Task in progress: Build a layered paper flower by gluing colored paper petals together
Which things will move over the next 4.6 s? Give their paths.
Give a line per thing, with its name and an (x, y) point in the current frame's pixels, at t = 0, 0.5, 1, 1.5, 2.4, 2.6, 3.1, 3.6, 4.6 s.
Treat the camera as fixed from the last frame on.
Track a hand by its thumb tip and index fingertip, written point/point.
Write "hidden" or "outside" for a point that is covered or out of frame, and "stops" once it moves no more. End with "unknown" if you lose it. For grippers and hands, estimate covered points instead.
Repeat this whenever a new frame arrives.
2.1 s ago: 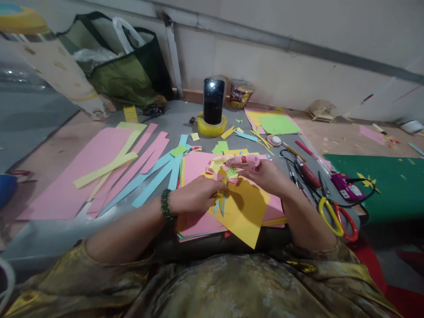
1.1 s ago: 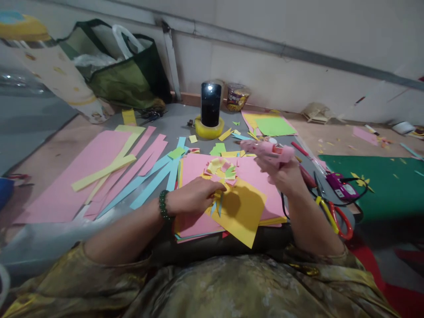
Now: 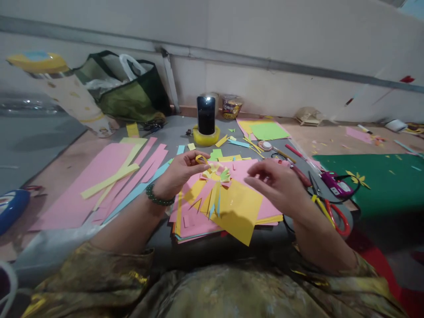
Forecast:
pink hot glue gun: (280, 165) (279, 166) (279, 166) (279, 166) (279, 166) (279, 166) (281, 162) (299, 173) (259, 169)
narrow yellow paper strip: (201, 159) (217, 159) (218, 161) (217, 161) (218, 175) (216, 172) (221, 174) (221, 183) (228, 181)
left hand: (215, 169)/(209, 160) (220, 165)/(217, 145) (205, 156)/(207, 144) (215, 161)/(211, 162) (223, 176)/(214, 175) (223, 175)/(214, 173) (228, 179)/(221, 180) (228, 188)/(220, 187) (240, 188)/(232, 184)
right hand: (244, 178)/(247, 180) (216, 157)/(216, 151) (213, 158)/(215, 153) (215, 161)/(213, 154) (243, 165)/(244, 169) (274, 167)/(276, 178) (278, 171)/(280, 178) (282, 187)/(284, 192) (237, 187)/(246, 189)

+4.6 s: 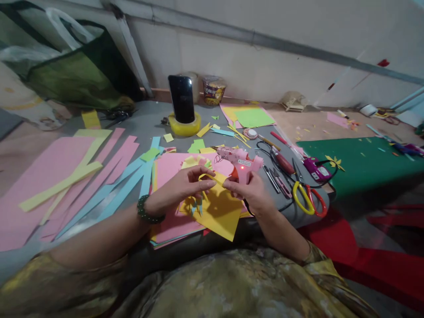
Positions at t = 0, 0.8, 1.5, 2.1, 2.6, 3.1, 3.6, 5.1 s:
pink hot glue gun: (241, 162) (240, 192) (228, 191) (228, 192) (245, 175) (261, 160) stops
narrow yellow paper strip: (208, 177) (206, 182) (204, 183) (204, 182) (203, 179) (193, 172) (189, 180) (205, 177)
left hand: (221, 184)/(213, 179) (205, 184)/(202, 190) (204, 184)/(204, 189) (203, 185)/(203, 190) (212, 182)/(204, 187) (203, 158)/(191, 166) (202, 159)/(190, 167) (210, 167)/(199, 175)
right hand: (218, 184)/(229, 184) (236, 205)/(224, 195) (225, 205)/(216, 197) (227, 205)/(213, 194) unknown

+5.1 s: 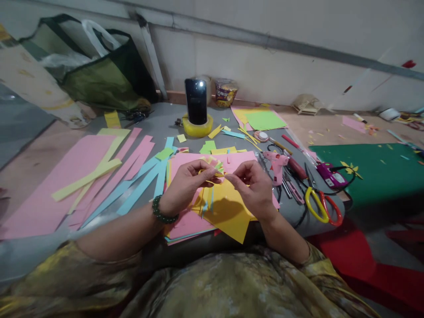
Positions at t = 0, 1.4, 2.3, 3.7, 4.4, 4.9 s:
narrow yellow paper strip: (219, 178) (219, 176) (219, 179) (216, 174) (217, 166) (217, 163)
left hand: (226, 168)/(213, 175) (227, 169)/(215, 176) (228, 171)/(214, 179) (226, 172)/(217, 178) (225, 172)/(219, 181) (224, 177)/(218, 182)
right hand: (225, 173)/(235, 176) (223, 174)/(227, 180) (223, 177)/(227, 170) (224, 177)/(222, 169) (218, 155)/(220, 141) (214, 156)/(218, 140)

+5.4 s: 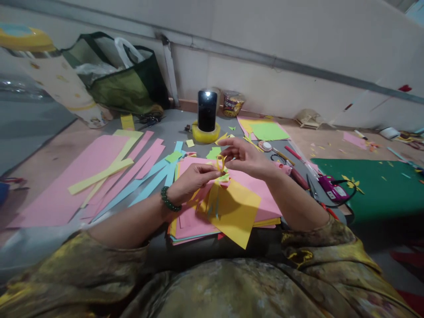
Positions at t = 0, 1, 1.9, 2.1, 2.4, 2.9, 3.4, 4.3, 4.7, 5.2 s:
narrow yellow paper strip: (221, 163) (210, 166) (210, 169) (210, 168) (210, 168) (213, 169) (210, 165) stops
left hand: (227, 175)/(224, 178) (197, 172)/(200, 179) (200, 184)/(199, 192) (200, 183)/(198, 191) (201, 183)/(200, 189) (202, 178)/(203, 184) (205, 172)/(207, 163) (202, 173)/(203, 158) (208, 173)/(211, 172) (207, 175)/(209, 178)
right hand: (221, 167)/(217, 148) (209, 164)/(210, 153) (209, 168)/(210, 155) (208, 168)/(210, 155) (210, 169)/(209, 156) (209, 164)/(206, 155) (212, 166)/(208, 159) (210, 165)/(209, 155) (211, 164)/(208, 156) (209, 165)/(206, 157)

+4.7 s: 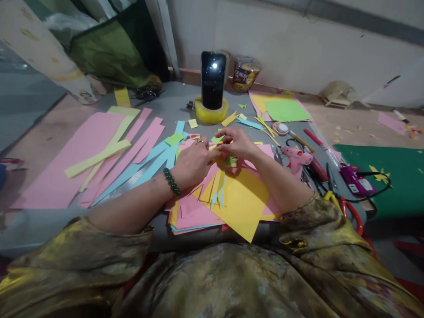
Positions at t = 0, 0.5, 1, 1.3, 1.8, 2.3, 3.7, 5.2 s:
left hand: (212, 158)/(217, 157) (211, 161)/(214, 164) (214, 160)/(218, 162) (215, 158)/(219, 159) (207, 155)/(211, 149) (204, 157)/(203, 122) (206, 153)/(202, 120) (178, 112)/(167, 112)
right hand: (216, 149)/(213, 139) (214, 149)/(211, 141) (233, 144)/(223, 146) (227, 147)/(224, 141) (228, 148)/(221, 142) (225, 158)/(215, 161) (225, 155)/(219, 160) (255, 131)/(262, 125)

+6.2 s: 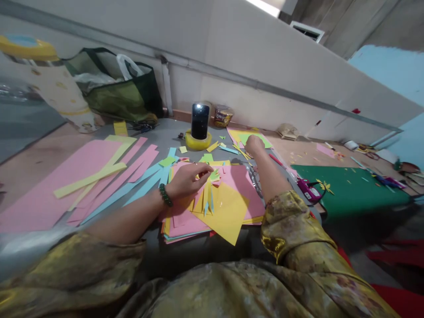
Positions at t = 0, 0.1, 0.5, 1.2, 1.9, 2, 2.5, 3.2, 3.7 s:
narrow yellow paper strip: (244, 152) (244, 152) (253, 143) (209, 158) (192, 142) (191, 143) (190, 141) (206, 161) (209, 144)
left hand: (209, 174)/(213, 176) (208, 173)/(212, 175) (210, 176)/(213, 177) (218, 170)/(212, 175) (207, 157)/(204, 159) (208, 158)/(204, 159) (207, 156)/(204, 158) (212, 163)/(206, 164) (211, 164)/(204, 167)

